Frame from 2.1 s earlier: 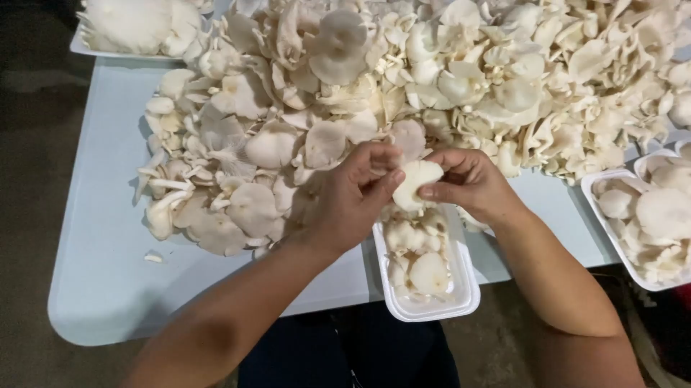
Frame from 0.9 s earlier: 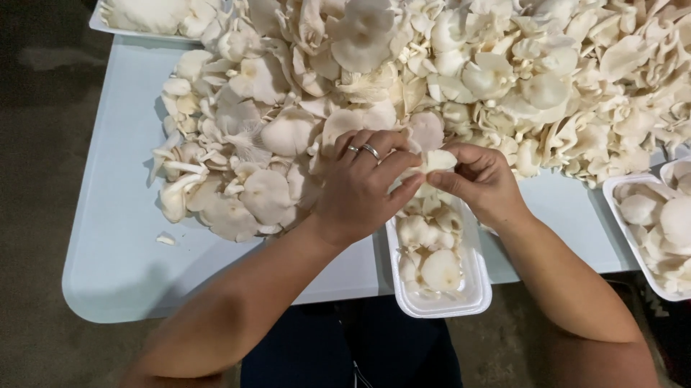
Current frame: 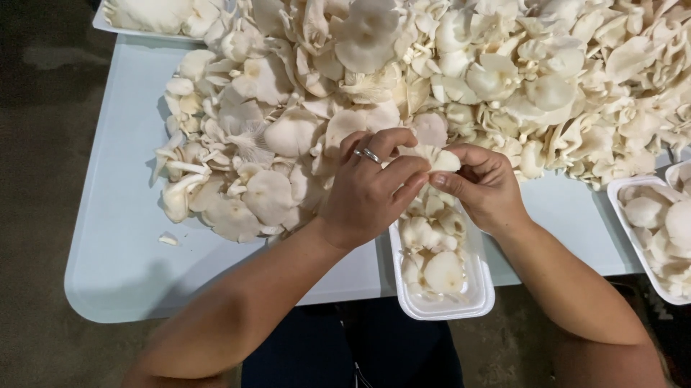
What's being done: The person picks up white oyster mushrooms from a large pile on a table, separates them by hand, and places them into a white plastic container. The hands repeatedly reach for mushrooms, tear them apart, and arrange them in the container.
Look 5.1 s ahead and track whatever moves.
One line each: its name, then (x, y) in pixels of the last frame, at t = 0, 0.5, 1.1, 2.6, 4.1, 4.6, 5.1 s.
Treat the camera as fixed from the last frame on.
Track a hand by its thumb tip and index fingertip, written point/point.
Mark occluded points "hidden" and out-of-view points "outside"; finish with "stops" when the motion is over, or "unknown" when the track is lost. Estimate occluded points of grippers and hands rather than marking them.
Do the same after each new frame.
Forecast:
white oyster mushroom with a wide cap: (438, 162) (437, 162) (434, 168) (443, 168) (435, 223) stops
small white mushroom piece: hidden hidden hidden hidden hidden (498, 151) (431, 183)
left hand: (426, 169)/(421, 167) (426, 171)/(423, 166) (423, 166)/(406, 167) (392, 137)/(408, 128) (415, 163)/(423, 156) (416, 165)/(424, 157) (434, 180)/(431, 161)
right hand: (430, 179)/(432, 163) (428, 180)/(432, 165) (429, 177)/(433, 162) (448, 178)/(451, 137) (522, 150)/(512, 148) (504, 161)/(501, 155) (447, 179)/(448, 168)

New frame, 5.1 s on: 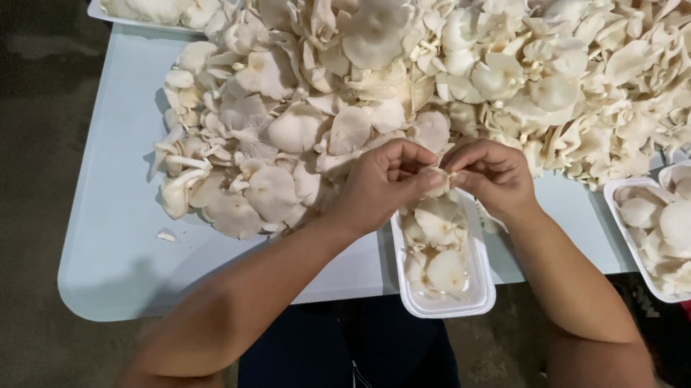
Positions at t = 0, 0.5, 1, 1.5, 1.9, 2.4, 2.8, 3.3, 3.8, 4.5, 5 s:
small white mushroom piece: (435, 181) (436, 175) (425, 175) (418, 181) hidden hidden hidden hidden hidden hidden hidden
white foam tray heaped with mushrooms: (656, 236) (656, 236) (656, 236) (656, 236) (656, 236) (656, 236) (656, 236) (656, 236) (674, 239) outside (668, 256)
left hand: (440, 177)/(436, 158) (437, 173)/(439, 150) (431, 173)/(437, 147) (411, 159)/(426, 149) (405, 142)/(420, 140) (443, 180)/(441, 163) (447, 188)/(449, 177) (441, 187)/(440, 183) (442, 189)/(438, 188) stops
right hand: (451, 177)/(452, 167) (442, 179)/(448, 166) (438, 187)/(445, 174) (432, 196)/(438, 182) (477, 179)/(485, 168) (447, 193)/(452, 188) (477, 162)/(477, 154) outside (684, 291)/(670, 269) outside (651, 298)/(654, 288)

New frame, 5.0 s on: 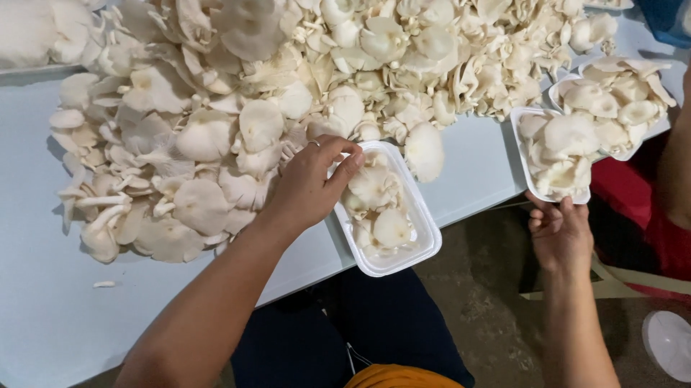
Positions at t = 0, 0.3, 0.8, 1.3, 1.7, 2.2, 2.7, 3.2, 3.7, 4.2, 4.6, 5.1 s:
white foam tray heaped with mushrooms: (555, 154) (540, 147) stops
white oyster mushroom with a round cap: (435, 42) (435, 42) (435, 42) (435, 42) (432, 27) (416, 30) outside (326, 100) (321, 114) (332, 117) (332, 116) (322, 108)
left hand: (359, 157)/(359, 157) (359, 158)/(359, 158) (361, 163)/(359, 163) (359, 163)/(359, 161) (361, 164)/(361, 160) (362, 166)/(362, 160) (360, 165)/(362, 157) (329, 123)/(312, 108) (281, 101)/(311, 94) (320, 118)/(319, 100) (330, 127)/(319, 95) (320, 116)/(316, 109)
right hand: (565, 196)/(567, 187) (564, 212)/(546, 207) (505, 167)/(500, 167) outside (412, 34)/(421, 15) (405, 51)/(405, 10) outside (327, 118)/(334, 108) (326, 122)/(328, 125) (325, 121)/(342, 120) (325, 121)/(335, 105) (382, 124)/(390, 78)

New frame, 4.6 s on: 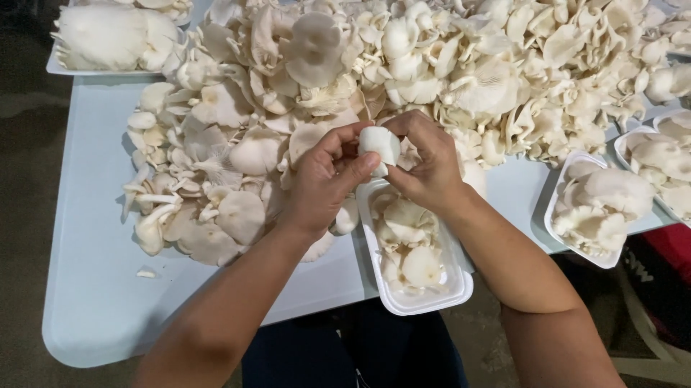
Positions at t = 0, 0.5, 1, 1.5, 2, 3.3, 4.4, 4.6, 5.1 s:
white oyster mushroom with a round cap: (379, 148) (371, 140) (383, 147) (381, 147) (382, 150) (388, 160) (382, 154) (383, 156) (388, 159)
left hand: (376, 160)/(369, 126) (367, 148)/(364, 139) (376, 157)/(377, 148) (376, 156)/(375, 150) (377, 159)/(375, 152) (383, 167)/(382, 163) (379, 160)/(376, 156) (378, 164)/(379, 156) (382, 168)/(382, 161)
right hand: (371, 152)/(384, 138) (428, 164)/(443, 121) (650, 264)/(653, 265) (656, 256)/(661, 257) (640, 245)/(650, 248) (690, 226)/(686, 230) outside (532, 29)/(540, 1) (534, 51)/(536, 9)

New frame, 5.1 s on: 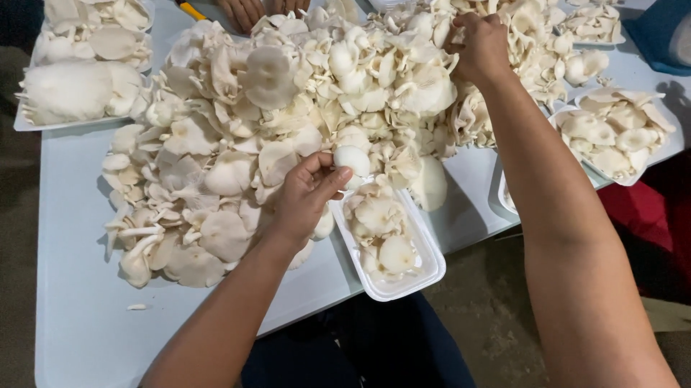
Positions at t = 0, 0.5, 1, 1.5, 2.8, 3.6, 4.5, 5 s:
white oyster mushroom with a round cap: (351, 163) (348, 162) (349, 161) (350, 160) (341, 168) (334, 156) stops
left hand: (347, 172)/(346, 166) (345, 170)/(345, 163) (346, 170)/(346, 163) (347, 169)/(346, 163) (340, 171)/(337, 162) (334, 167)/(328, 147) (332, 163)/(321, 138) (332, 168)/(322, 139)
right hand: (464, 56)/(457, 20) (460, 47)/(458, 22) (614, 78)/(612, 74) (592, 179)/(592, 179) (359, 126)/(353, 126) (334, 158)/(330, 148) (333, 173)/(325, 152) (332, 170)/(326, 144)

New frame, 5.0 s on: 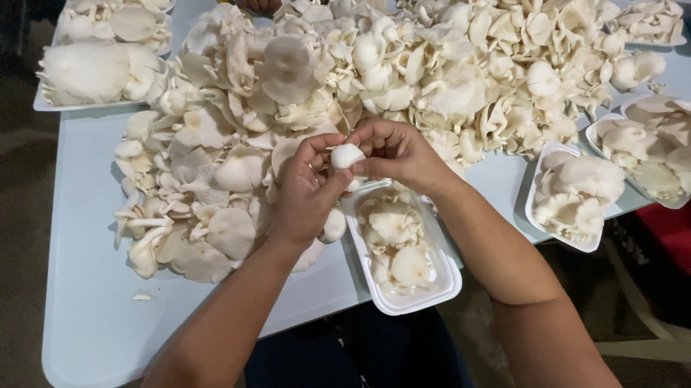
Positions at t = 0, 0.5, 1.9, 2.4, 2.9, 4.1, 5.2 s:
left hand: (349, 171)/(341, 139) (341, 161)/(326, 133) (346, 164)/(342, 147) (352, 165)/(344, 145) (352, 164)/(343, 155) (343, 169)/(352, 151) (354, 189)/(352, 178)
right hand: (349, 173)/(345, 144) (345, 177)/(345, 148) (354, 160)/(353, 144) (352, 173)/(351, 154) (352, 171)/(351, 148) (385, 126)/(381, 124) (406, 167)/(396, 162)

